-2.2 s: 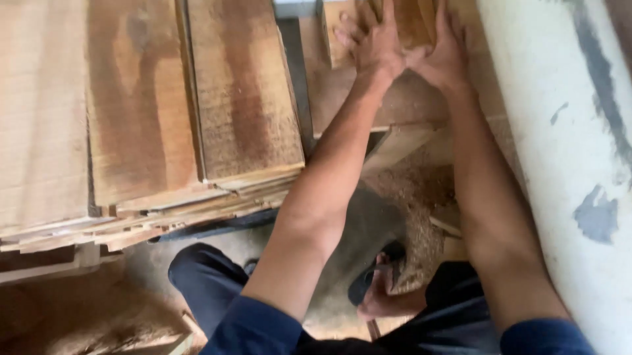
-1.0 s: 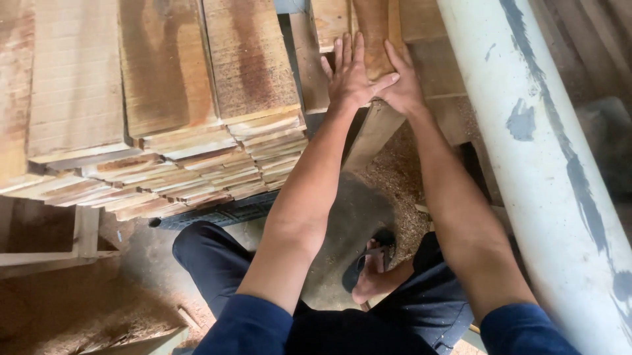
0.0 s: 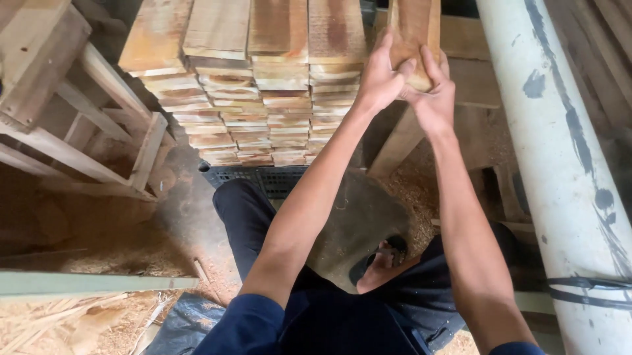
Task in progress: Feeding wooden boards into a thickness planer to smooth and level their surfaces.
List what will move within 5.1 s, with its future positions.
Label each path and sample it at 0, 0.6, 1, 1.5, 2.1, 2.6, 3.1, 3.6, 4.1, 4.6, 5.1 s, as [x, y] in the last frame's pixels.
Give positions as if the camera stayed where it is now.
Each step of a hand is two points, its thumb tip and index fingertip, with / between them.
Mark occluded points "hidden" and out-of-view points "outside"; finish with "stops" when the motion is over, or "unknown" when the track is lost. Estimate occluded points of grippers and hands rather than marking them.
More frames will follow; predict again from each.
orange-brown wooden board: [415, 35] [337, 3] [332, 23] [332, 23] [332, 23] [332, 23] [332, 23] [332, 23] [332, 23] hidden hidden
pale wooden board with dark mottled grain: hidden [422, 13] [422, 13] [422, 13] [413, 20] [425, 27] [426, 36] [418, 56] [413, 31] [343, 9] [340, 23]
left hand: [413, 61]/[387, 25] [353, 31]/[341, 28] [409, 63]/[420, 47] [420, 57]/[397, 28] [416, 54]/[379, 30] [434, 66]/[391, 40] [422, 66]/[398, 62] [399, 78]/[397, 82] [390, 42]/[393, 50] [326, 22]/[330, 40] [320, 16]/[322, 41]
right hand: [392, 85]/[422, 47] [345, 66]/[343, 26] [390, 59]/[392, 25] [412, 60]/[442, 44] [403, 61]/[442, 36] [416, 72]/[442, 39] [404, 79]/[444, 50] [428, 79]/[437, 74] [422, 53]/[421, 42] [363, 29]/[371, 13] [352, 31]/[371, 20]

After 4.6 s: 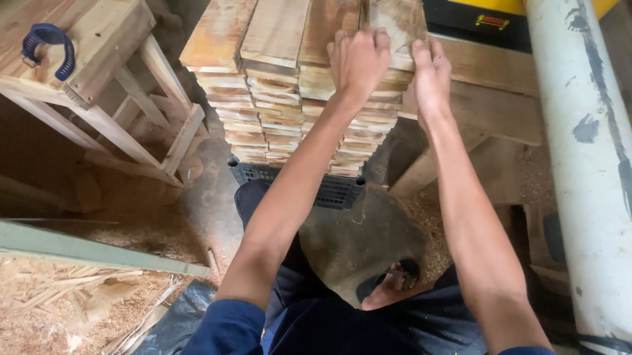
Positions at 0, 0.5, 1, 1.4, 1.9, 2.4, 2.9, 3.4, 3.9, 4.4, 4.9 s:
pale wooden board with dark mottled grain: [397, 23] [391, 37] [391, 42] [390, 39] [384, 32] [379, 33] stops
left hand: [379, 33]/[378, 51] [374, 27]/[370, 51] [379, 37]/[375, 24] [376, 42]/[371, 23] [373, 42]/[370, 25] [369, 41]/[367, 23] [368, 40]/[368, 24] [370, 39]/[368, 25] [372, 38]/[374, 23] [489, 85]/[475, 63] [476, 87]/[442, 48]
right hand: [414, 44]/[423, 30] [402, 45]/[421, 37] [400, 40]/[406, 25] [399, 41]/[405, 28] [401, 42]/[405, 28] [402, 43]/[403, 28] [400, 44]/[401, 28] [399, 46]/[401, 29] [424, 47]/[423, 28] [473, 83]/[492, 70] [457, 87]/[497, 49]

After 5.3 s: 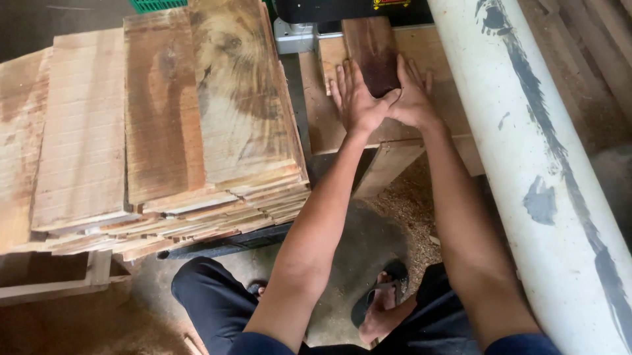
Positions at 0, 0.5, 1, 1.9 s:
dark reddish-brown wooden board: [372, 54] [370, 77] [362, 159] [249, 284]
left hand: [400, 91]/[349, 60] [388, 111]/[344, 85] [375, 180]/[350, 157] [304, 180]/[258, 127]
right hand: [377, 105]/[401, 54] [367, 133]/[398, 86] [382, 179]/[392, 151] [309, 182]/[295, 138]

